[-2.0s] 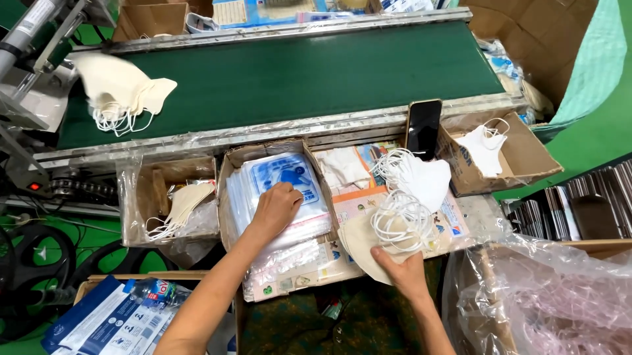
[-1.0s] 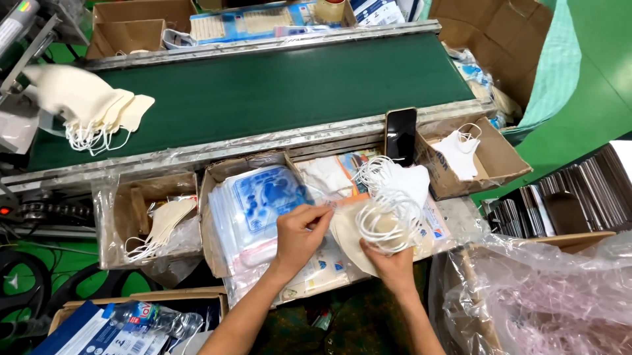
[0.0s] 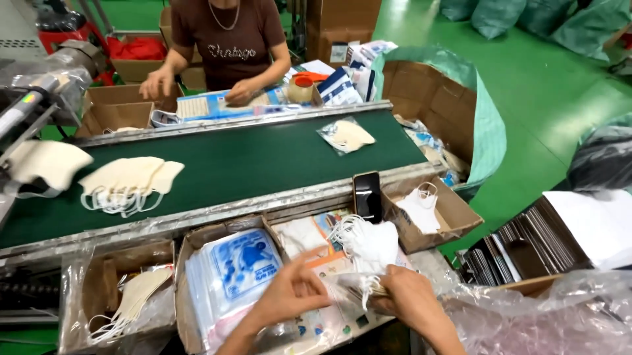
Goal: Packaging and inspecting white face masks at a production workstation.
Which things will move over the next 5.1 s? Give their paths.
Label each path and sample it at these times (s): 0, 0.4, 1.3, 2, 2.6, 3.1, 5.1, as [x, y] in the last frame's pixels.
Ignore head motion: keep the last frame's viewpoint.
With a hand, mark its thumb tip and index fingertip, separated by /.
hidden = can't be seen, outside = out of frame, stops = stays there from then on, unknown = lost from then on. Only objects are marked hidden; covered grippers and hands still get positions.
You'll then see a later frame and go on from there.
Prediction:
stack of cream face masks: [363, 286] [345, 292] [358, 326] [354, 331] [363, 326] outside [380, 148]
clear plastic bag: [351, 284] [345, 296] [359, 311] [354, 323] [363, 320] outside [384, 149]
left hand: [328, 302]/[328, 250] [351, 310]/[358, 289] [347, 301]/[351, 264] [347, 308]/[340, 266] [354, 303]/[350, 261] [317, 304]/[333, 294] [219, 199]/[208, 182]
right hand: [373, 302]/[380, 289] [359, 310]/[359, 299] [389, 269]/[389, 256] [583, 330]/[576, 320] [401, 314]/[402, 275] [411, 320]/[396, 311] unknown

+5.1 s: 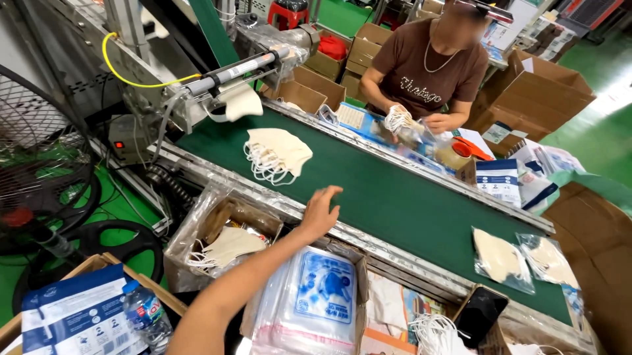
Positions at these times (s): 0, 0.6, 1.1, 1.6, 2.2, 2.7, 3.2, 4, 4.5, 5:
stack of cream face masks: [276, 153] [321, 168] outside outside outside outside outside outside outside outside
clear plastic bag: hidden hidden hidden hidden [343, 305] [343, 305] [333, 293] [400, 345] outside outside
left hand: [338, 206]/[339, 186] [320, 177]/[321, 166] [378, 351]/[387, 334] outside outside outside [336, 313]/[335, 309] outside outside outside/[438, 352]

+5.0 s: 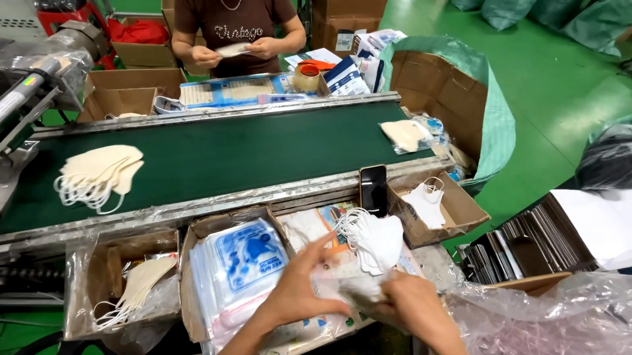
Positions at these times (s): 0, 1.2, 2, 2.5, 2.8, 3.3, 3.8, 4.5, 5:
stack of cream face masks: [363, 290] [348, 321] [356, 315] [362, 316] [356, 328] [358, 335] [336, 209] [379, 130] [379, 130]
clear plastic bag: [351, 288] [349, 302] [354, 303] [360, 307] [354, 321] [356, 328] [335, 202] [379, 132] [379, 132]
left hand: [349, 303]/[336, 235] [347, 289]/[352, 264] [347, 289]/[348, 259] [355, 287]/[359, 259] [343, 296]/[352, 265] [313, 280]/[314, 288] [240, 228]/[236, 214] [220, 196]/[220, 188] [204, 191]/[200, 180]
right hand: [372, 310]/[384, 296] [366, 279]/[364, 268] [573, 313]/[567, 324] [450, 336]/[458, 298] [396, 307]/[383, 295] [409, 293]/[406, 307] [367, 205]/[376, 209] [341, 276]/[338, 282] unknown

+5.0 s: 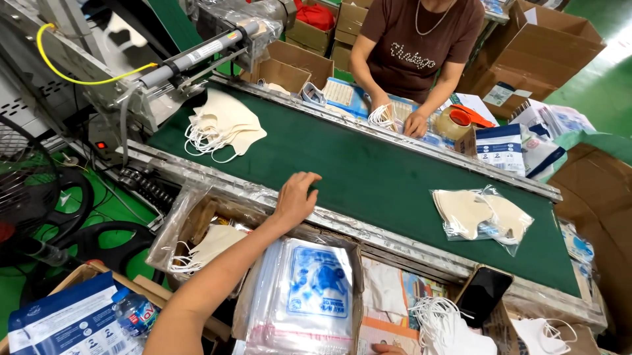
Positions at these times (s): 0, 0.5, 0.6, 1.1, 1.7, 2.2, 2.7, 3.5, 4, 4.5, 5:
stack of cream face masks: [225, 124] [272, 137] [278, 138] [384, 293] outside outside outside outside outside outside outside
clear plastic bag: hidden hidden hidden hidden hidden [322, 291] [322, 291] [326, 281] [393, 339] outside outside
left hand: [315, 191]/[318, 180] [296, 162]/[279, 122] [288, 157]/[282, 129] [368, 302]/[383, 280] outside/[376, 336] outside outside [330, 299]/[326, 300] [373, 341]/[374, 337] outside outside

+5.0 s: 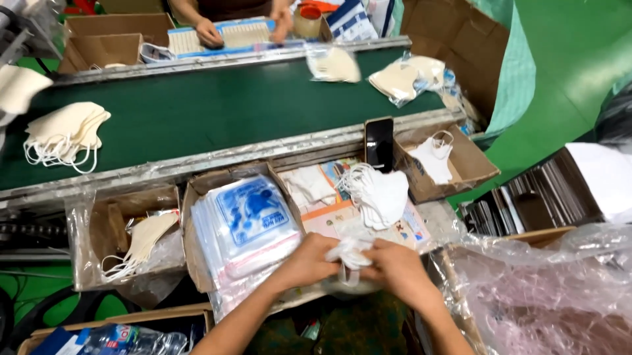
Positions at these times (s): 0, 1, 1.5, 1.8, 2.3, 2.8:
stack of cream face masks: [351, 261] [344, 272] [348, 275] [344, 253] [362, 253] [348, 279]
clear plastic bag: [351, 268] [348, 263] [351, 269] [346, 252] [360, 255] [351, 284]
left hand: [349, 273]/[350, 258] [347, 261]/[351, 225] [352, 273]/[359, 238] [338, 253]/[336, 215] [353, 255]/[355, 220] [315, 257]/[325, 256]
right hand: [358, 269]/[359, 254] [366, 243]/[366, 234] [395, 233]/[402, 232] [540, 300]/[536, 281] [395, 268]/[391, 240] [411, 275]/[397, 277]

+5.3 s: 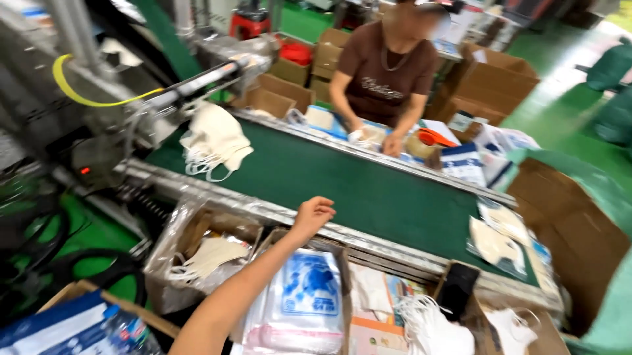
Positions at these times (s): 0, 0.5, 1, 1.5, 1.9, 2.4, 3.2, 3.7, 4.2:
stack of cream face masks: [215, 143] [215, 143] [327, 185] [392, 341] [466, 352] outside outside outside outside
left hand: [330, 213]/[331, 203] [306, 191]/[296, 152] [315, 197]/[321, 183] [373, 336]/[379, 309] outside/[371, 325] outside outside/[391, 351] [355, 351]/[360, 342] [348, 306]/[347, 303]

